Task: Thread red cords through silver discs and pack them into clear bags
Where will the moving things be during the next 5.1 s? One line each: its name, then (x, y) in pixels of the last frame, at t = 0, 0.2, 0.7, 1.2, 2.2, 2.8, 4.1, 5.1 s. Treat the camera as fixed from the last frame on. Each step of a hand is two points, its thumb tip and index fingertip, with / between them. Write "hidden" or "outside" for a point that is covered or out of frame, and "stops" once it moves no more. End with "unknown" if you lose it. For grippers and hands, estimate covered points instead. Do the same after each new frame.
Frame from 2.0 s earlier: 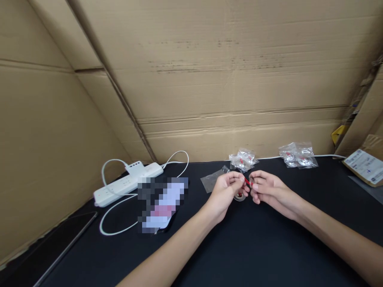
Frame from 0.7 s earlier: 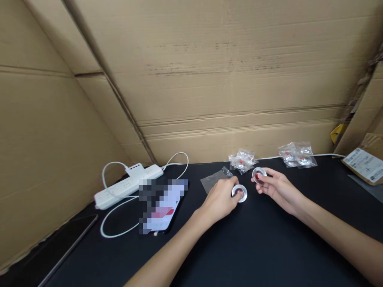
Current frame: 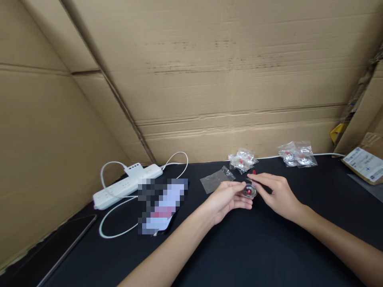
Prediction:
pair of silver discs on red cord: (250, 191) (245, 184) (247, 181) (247, 181) (248, 178) (250, 180) (253, 176) (250, 179)
clear plastic bag: (215, 180) (215, 180) (215, 180) (215, 180) (215, 180) (215, 180) (223, 177) (241, 182)
left hand: (248, 183)/(252, 190) (242, 177)/(249, 185) (243, 173)/(252, 178) (245, 175)/(248, 175) (242, 173)/(251, 179) (249, 178)/(250, 181) (225, 183)/(220, 178) (244, 192)/(240, 181)
right hand: (255, 184)/(245, 177) (252, 191)/(240, 178) (252, 187)/(245, 174) (253, 185)/(247, 168) (251, 185)/(247, 183) (251, 186)/(247, 185) (257, 177)/(258, 185) (257, 179)/(254, 184)

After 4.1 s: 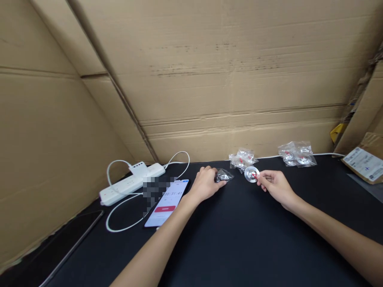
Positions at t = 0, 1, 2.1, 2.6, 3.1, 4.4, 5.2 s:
pair of silver discs on red cord: (251, 174) (248, 177) (246, 182) (255, 187) (253, 195) (253, 196) (254, 199)
clear plastic bag: (223, 175) (240, 179) (245, 183) (252, 183) (251, 190) (251, 192) (252, 194)
left hand: (225, 182)/(220, 177) (243, 189)/(239, 179) (247, 178)/(239, 177) (248, 181)/(245, 175) (245, 176)/(245, 182) (242, 177)/(245, 181) (248, 180)/(245, 187)
right hand: (255, 175)/(256, 183) (255, 177)/(253, 182) (258, 170)/(257, 164) (257, 172)/(258, 175) (255, 174)/(258, 179) (257, 175)/(253, 177) (253, 178)/(252, 174)

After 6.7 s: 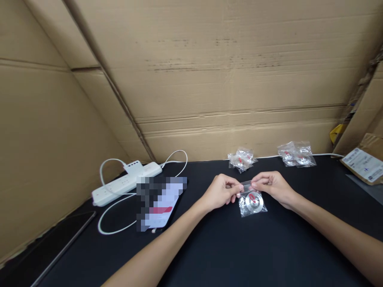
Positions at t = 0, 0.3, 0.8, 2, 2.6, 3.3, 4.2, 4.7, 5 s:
pair of silver discs on red cord: (254, 201) (252, 201) (250, 198) (287, 159) (277, 160) (280, 159) stops
clear plastic bag: (253, 199) (250, 198) (249, 195) (287, 154) (277, 156) (280, 154) stops
clear plastic bag: hidden hidden hidden (242, 161) (242, 161) (242, 161) (237, 172) (240, 174) (242, 173)
left hand: (247, 187)/(244, 195) (245, 187)/(243, 193) (244, 184)/(242, 190) (240, 174)/(244, 179) (242, 176)/(245, 182) (242, 177)/(246, 183) (238, 174)/(240, 180) (242, 179)/(241, 176) (241, 176)/(240, 176)
right hand: (252, 185)/(251, 184) (253, 184)/(253, 183) (255, 182)/(255, 181) (284, 159)/(290, 159) (287, 160)/(288, 155) (272, 168)/(274, 159) (244, 181)/(237, 182) (250, 177)/(246, 166) (252, 172)/(253, 172)

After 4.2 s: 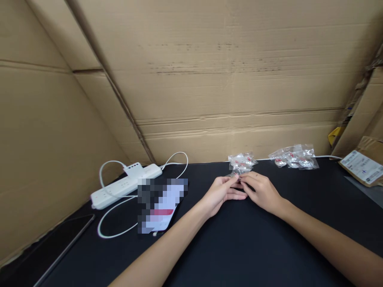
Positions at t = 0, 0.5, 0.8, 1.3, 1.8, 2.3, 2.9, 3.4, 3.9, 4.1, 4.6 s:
clear plastic bag: (239, 174) (242, 176) (244, 175) (241, 177) (244, 176) (240, 183) (238, 175) (229, 181) (220, 182) (221, 183) (221, 175)
silver disc: hidden (239, 175) (242, 175) (238, 177) (244, 177) (250, 180) (263, 175) (259, 175) (258, 174) (258, 174) (243, 185)
silver disc with red cord: hidden hidden hidden hidden hidden (252, 180) (265, 179) (264, 181) (263, 182) (263, 181) (250, 189)
left hand: (240, 176)/(241, 182) (243, 181)/(242, 178) (243, 178)/(241, 178) (236, 170)/(237, 171) (239, 173)/(237, 173) (239, 173)/(238, 180) (228, 168)/(227, 171) (222, 183)/(217, 190) (214, 182)/(208, 186) (212, 178)/(203, 184) (243, 183)/(243, 185)
right hand: (245, 183)/(238, 184) (251, 179)/(247, 168) (253, 174)/(254, 174) (250, 176)/(245, 176) (247, 179)/(246, 177) (248, 177)/(249, 179) (262, 167)/(264, 174) (258, 172)/(258, 175) (256, 173)/(258, 176) (256, 176)/(260, 177) (242, 190)/(240, 183)

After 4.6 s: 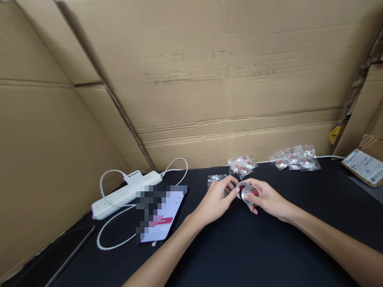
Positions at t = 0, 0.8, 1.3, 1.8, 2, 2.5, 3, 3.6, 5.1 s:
silver disc: (242, 190) (241, 192) (239, 195) (243, 196) (245, 196) (249, 202) (251, 204) (252, 191) (251, 193)
silver disc with red cord: (250, 194) (262, 182) (264, 182) (264, 182) (264, 182) (264, 182) (263, 183) (262, 182) hidden
left hand: (242, 188)/(243, 189) (237, 190)/(238, 192) (239, 189)/(239, 194) (243, 190)/(243, 194) (248, 192)/(249, 196) (246, 199)/(251, 202) (250, 205)/(250, 210) (260, 221)/(257, 195) (259, 219)/(259, 195)
right hand: (241, 195)/(239, 188) (260, 185)/(256, 183) (246, 198)/(238, 198) (247, 195)/(245, 199) (249, 193)/(250, 199) (263, 165)/(267, 174) (262, 181)/(264, 184) (261, 177)/(265, 185) unknown

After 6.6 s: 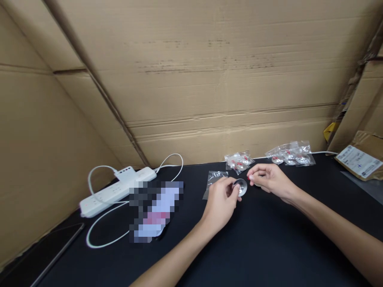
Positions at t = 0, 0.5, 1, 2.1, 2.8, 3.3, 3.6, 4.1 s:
left hand: (241, 184)/(244, 191) (245, 182)/(249, 184) (246, 183)/(246, 179) (242, 182)/(244, 181) (244, 183)/(244, 183) (242, 181)/(242, 181) (244, 184)/(243, 185) (244, 184)/(243, 186)
right hand: (247, 177)/(247, 178) (246, 183)/(243, 184) (249, 181)/(245, 184) (247, 181)/(243, 184) (247, 183)/(242, 187) (247, 182)/(243, 183) (246, 183)/(242, 184) (241, 190)/(239, 176)

